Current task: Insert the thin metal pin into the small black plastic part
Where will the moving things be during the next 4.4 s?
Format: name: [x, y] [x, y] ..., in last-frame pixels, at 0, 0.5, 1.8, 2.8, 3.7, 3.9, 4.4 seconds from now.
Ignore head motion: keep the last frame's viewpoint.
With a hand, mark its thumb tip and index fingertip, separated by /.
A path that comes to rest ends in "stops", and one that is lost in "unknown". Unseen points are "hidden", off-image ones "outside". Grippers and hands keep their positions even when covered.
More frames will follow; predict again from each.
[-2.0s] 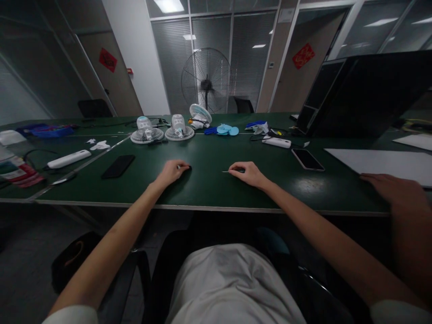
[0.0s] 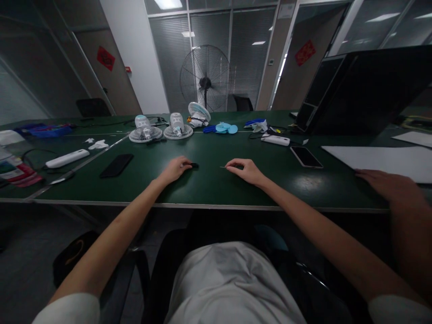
small round black plastic part: [194, 166] [157, 164] [162, 165] [200, 168] [220, 173] stops
left hand: [191, 167]/[192, 167] [155, 164]/[152, 163] [163, 161]/[162, 160] [201, 170]/[202, 168] [222, 175]/[222, 172] stops

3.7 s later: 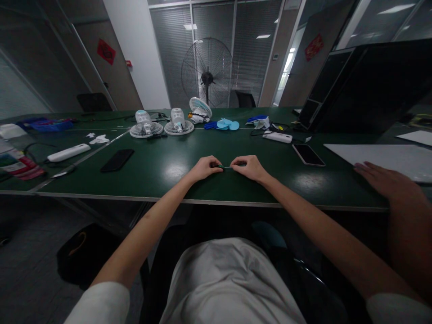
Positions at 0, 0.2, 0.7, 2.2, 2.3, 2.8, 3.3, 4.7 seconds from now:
small round black plastic part: [220, 169] [220, 169] [220, 168] [200, 163] [173, 163] [148, 164] stops
tiny green plastic piece: [222, 167] [221, 166] [221, 167] [206, 164] [198, 163] [198, 163] hidden hidden
left hand: [223, 171]/[222, 168] [223, 171]/[221, 168] [222, 171]/[222, 168] [202, 165]/[203, 162] [177, 163]/[177, 161] [151, 164]/[151, 161] [197, 166]/[201, 167] unknown

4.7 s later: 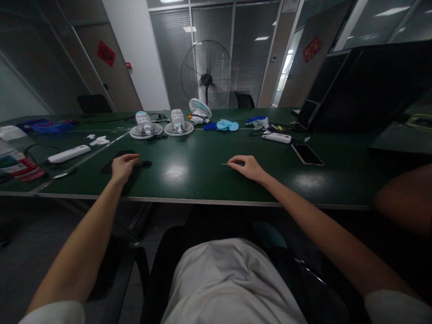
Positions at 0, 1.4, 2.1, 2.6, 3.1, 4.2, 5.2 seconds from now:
small round black plastic part: [146, 163] [146, 163] [146, 163] [146, 163] [146, 163] [179, 161] [217, 169]

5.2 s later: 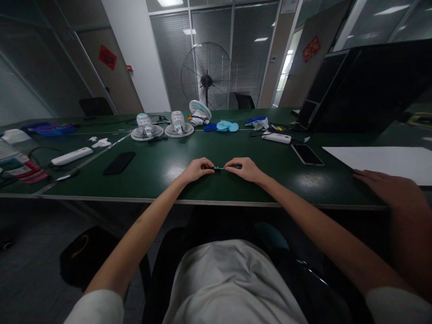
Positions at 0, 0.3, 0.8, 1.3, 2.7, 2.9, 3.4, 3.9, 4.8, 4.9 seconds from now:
thin metal pin: [222, 168] [223, 165] [220, 168] [227, 162] [232, 158] [233, 157] [247, 145] hidden hidden hidden
small round black plastic part: [217, 170] [217, 169] [217, 170] [216, 166] [146, 165] stops
left hand: [214, 172]/[214, 169] [214, 172]/[215, 169] [214, 172]/[214, 169] [215, 169]/[214, 166] [140, 167]/[144, 163] [140, 165]/[143, 165] [138, 163]/[142, 161] [148, 160]/[149, 158] [147, 164]/[147, 161] [147, 164]/[146, 161]
right hand: [227, 168]/[224, 168] [227, 166]/[223, 166] [226, 169]/[223, 169] [231, 163]/[229, 162] [236, 159]/[234, 158] [236, 158]/[235, 158] [249, 146]/[250, 147] [244, 149]/[246, 150] stops

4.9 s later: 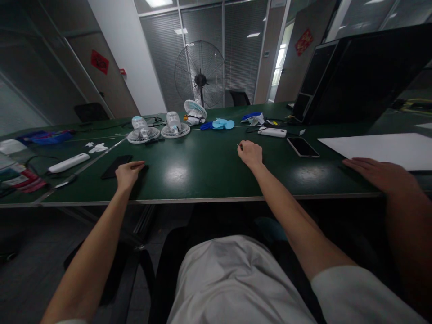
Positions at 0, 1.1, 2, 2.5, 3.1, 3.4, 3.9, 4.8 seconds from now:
thin metal pin: hidden hidden hidden hidden hidden [227, 153] [222, 161] [221, 166]
small round black plastic part: [144, 168] [144, 168] [144, 168] [145, 167] [147, 165] [162, 165] [216, 168] [216, 169]
left hand: [144, 166]/[143, 163] [143, 167]/[142, 165] [143, 166]/[141, 167] [144, 166]/[145, 166] [147, 167]/[149, 164] [161, 165]/[162, 165] [213, 170]/[216, 169] [214, 170]/[216, 169]
right hand: [239, 146]/[241, 146] [238, 147]/[241, 147] [238, 147]/[240, 148] [238, 148]/[240, 148] [237, 148]/[239, 148] [230, 154]/[230, 153] [225, 164]/[223, 163] [226, 167]/[224, 167]

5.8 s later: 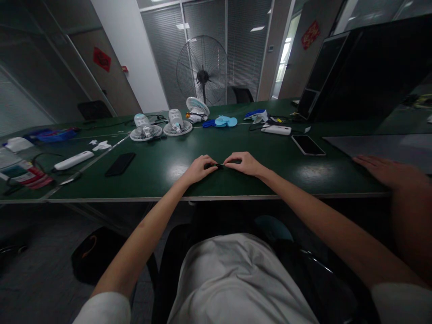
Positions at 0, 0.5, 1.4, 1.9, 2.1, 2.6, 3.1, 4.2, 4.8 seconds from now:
small round black plastic part: [219, 167] [219, 167] [154, 163] stops
left hand: [218, 168]/[219, 167] [218, 169]/[219, 167] [151, 167]/[152, 163] [146, 166]/[149, 164] [144, 164]/[145, 165] [145, 162]/[145, 159] [148, 162]/[147, 160] [151, 160]/[150, 158] [149, 160]/[150, 156]

